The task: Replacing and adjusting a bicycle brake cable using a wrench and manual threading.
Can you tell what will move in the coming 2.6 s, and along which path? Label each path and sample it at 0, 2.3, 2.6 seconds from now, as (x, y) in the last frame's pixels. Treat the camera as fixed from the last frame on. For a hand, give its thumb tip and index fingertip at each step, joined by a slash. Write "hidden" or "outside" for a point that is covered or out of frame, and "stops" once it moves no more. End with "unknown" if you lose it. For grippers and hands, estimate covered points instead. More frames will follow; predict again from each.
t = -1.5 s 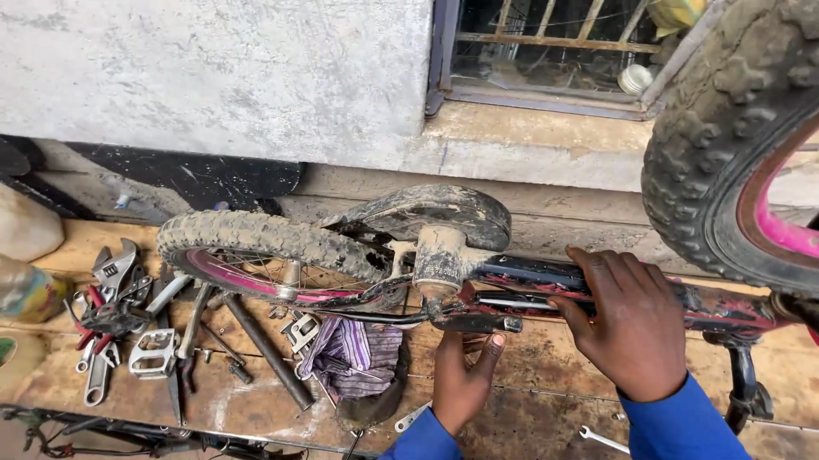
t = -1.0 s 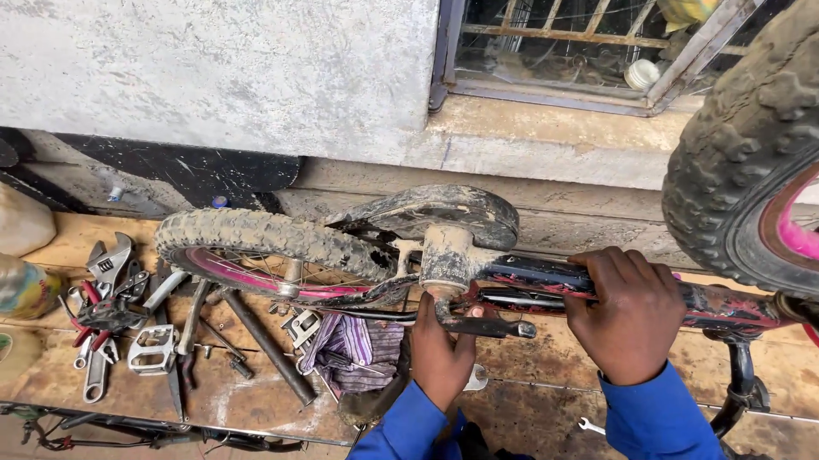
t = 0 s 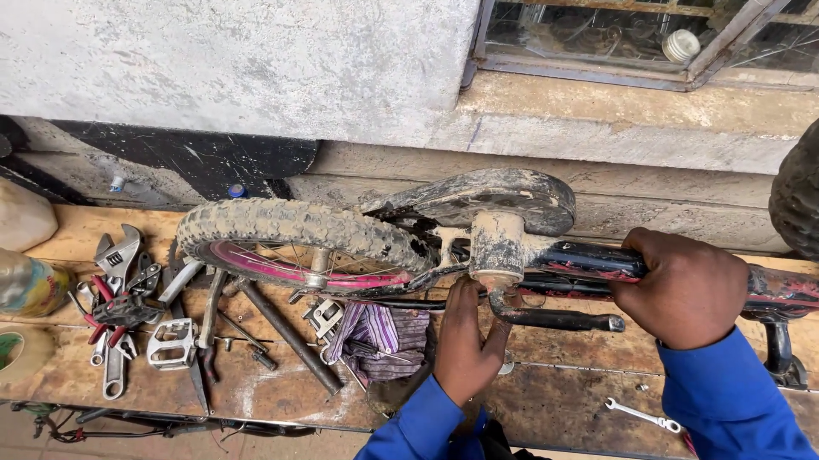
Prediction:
small red bicycle with pink grips: (569, 268) (722, 409) outside
left hand: (502, 318)/(481, 284) (788, 448)/(645, 424) unknown

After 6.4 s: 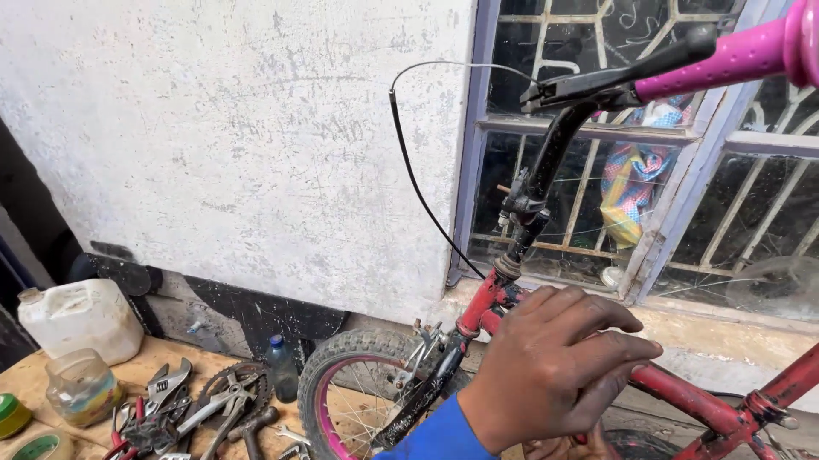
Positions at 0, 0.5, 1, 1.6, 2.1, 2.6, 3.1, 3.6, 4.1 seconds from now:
small red bicycle with pink grips: hidden (410, 206) (410, 206) (404, 269) (442, 260) (369, 224) (391, 234) (395, 250) (384, 233)
brake cable with black housing: (394, 109) (394, 109) (509, 147) (442, 151) (377, 193) (466, 193) (452, 239) (511, 233) (544, 257)
left hand: (636, 359)/(650, 351) (408, 74)/(429, 44) (437, 160)/(460, 150) (378, 130)/(369, 171) (459, 77)/(495, 109) (538, 157)/(575, 182) (559, 266)/(613, 260) (466, 209)/(458, 257) (497, 236)/(501, 269)

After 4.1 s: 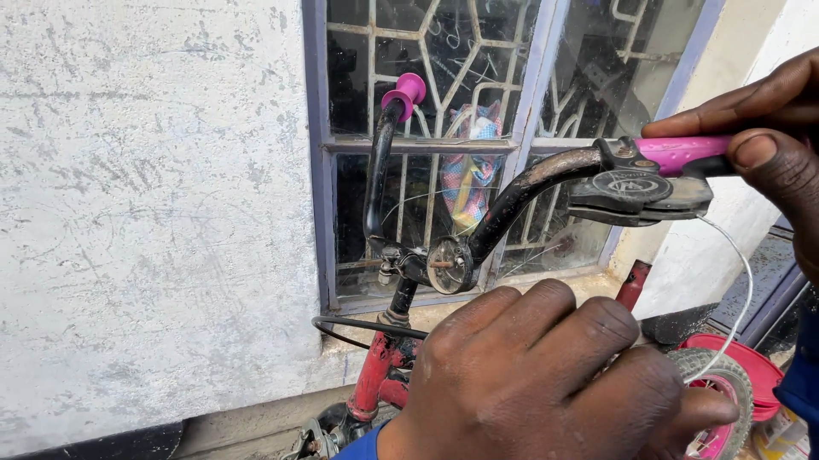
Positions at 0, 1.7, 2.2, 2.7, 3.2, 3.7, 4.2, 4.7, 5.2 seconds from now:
small red bicycle with pink grips: (384, 364) hidden outside (509, 434) outside outside outside outside outside
brake cable with black housing: (710, 364) (504, 413) (328, 377) hidden hidden hidden hidden hidden hidden

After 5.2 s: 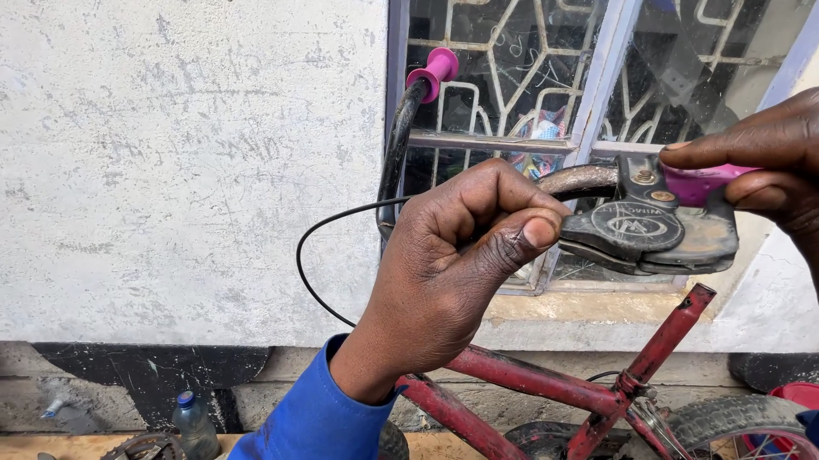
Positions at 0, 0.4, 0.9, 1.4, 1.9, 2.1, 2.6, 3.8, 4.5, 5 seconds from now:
small red bicycle with pink grips: (531, 381) (535, 387) (517, 380) (520, 379) (535, 378) (543, 381) (535, 368) (536, 361) (414, 326) (561, 367)
brake cable with black housing: (390, 202) (398, 209) (364, 214) (349, 228) (335, 260) (336, 261) (327, 267) (372, 296) (397, 287) (412, 279)
left hand: (547, 222)/(555, 226) (539, 231)/(560, 225) (499, 211)/(525, 210) (525, 203)/(549, 208) (500, 222)/(515, 224) (534, 235)/(542, 256) (522, 229)/(523, 234) (511, 217)/(545, 227) (581, 247)/(590, 224) (570, 285)/(580, 260)
right hand: (726, 186)/(672, 149) (709, 177)/(660, 138) (709, 161)/(652, 134) (708, 172)/(647, 146) (696, 168)/(641, 141) (675, 146)/(621, 132) (640, 134)/(599, 125) (633, 127)/(596, 127) (635, 132)/(594, 130) (661, 142)/(610, 132)

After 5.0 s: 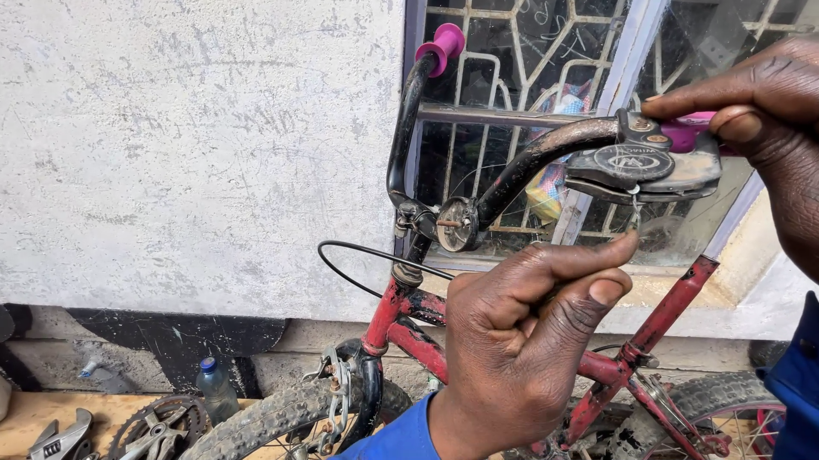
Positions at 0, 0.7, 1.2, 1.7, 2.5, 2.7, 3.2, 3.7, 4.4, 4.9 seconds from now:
small red bicycle with pink grips: (589, 365) (545, 341) (475, 312) (542, 333) (602, 358) (591, 355) (577, 342) (579, 343) (595, 346) (601, 351)
brake cable with black housing: (429, 268) (385, 236) (549, 238) (621, 286) (457, 229) (452, 223) (597, 276) (607, 283) (588, 283) (602, 255)
left hand: (610, 280)/(622, 251) (538, 255)/(541, 276) (728, 379)/(755, 388) outside (726, 293)/(625, 290) (702, 261)/(627, 259) (594, 280)/(560, 288) (612, 297)/(573, 294) (617, 289)/(579, 290) (600, 269)/(580, 248)
right hand: (726, 114)/(658, 104) (699, 124)/(640, 87) (732, 140)/(653, 96) (718, 129)/(675, 83) (685, 139)/(635, 106) (699, 146)/(648, 109) (710, 149)/(658, 107) (720, 147)/(668, 110) (734, 162)/(687, 100) (760, 172)/(699, 106)

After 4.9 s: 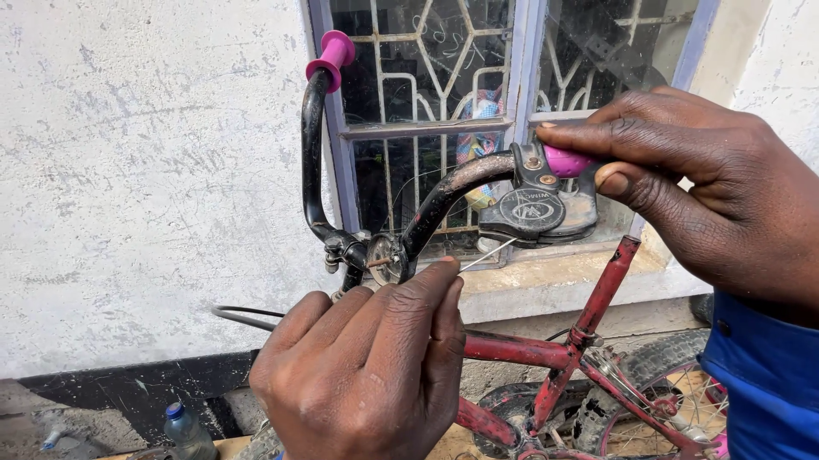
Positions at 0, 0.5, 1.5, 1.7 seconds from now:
small red bicycle with pink grips: (499, 349) (470, 345) (487, 355) (490, 347)
brake cable with black housing: (461, 270) (421, 246) (325, 238) (336, 235)
left hand: (455, 284)/(447, 265) (407, 250)/(411, 255) (488, 258)/(480, 271) (489, 245)/(487, 240)
right hand: (594, 176)/(545, 124) (654, 225)/(558, 127) (673, 229)/(601, 137) (664, 229)/(599, 141)

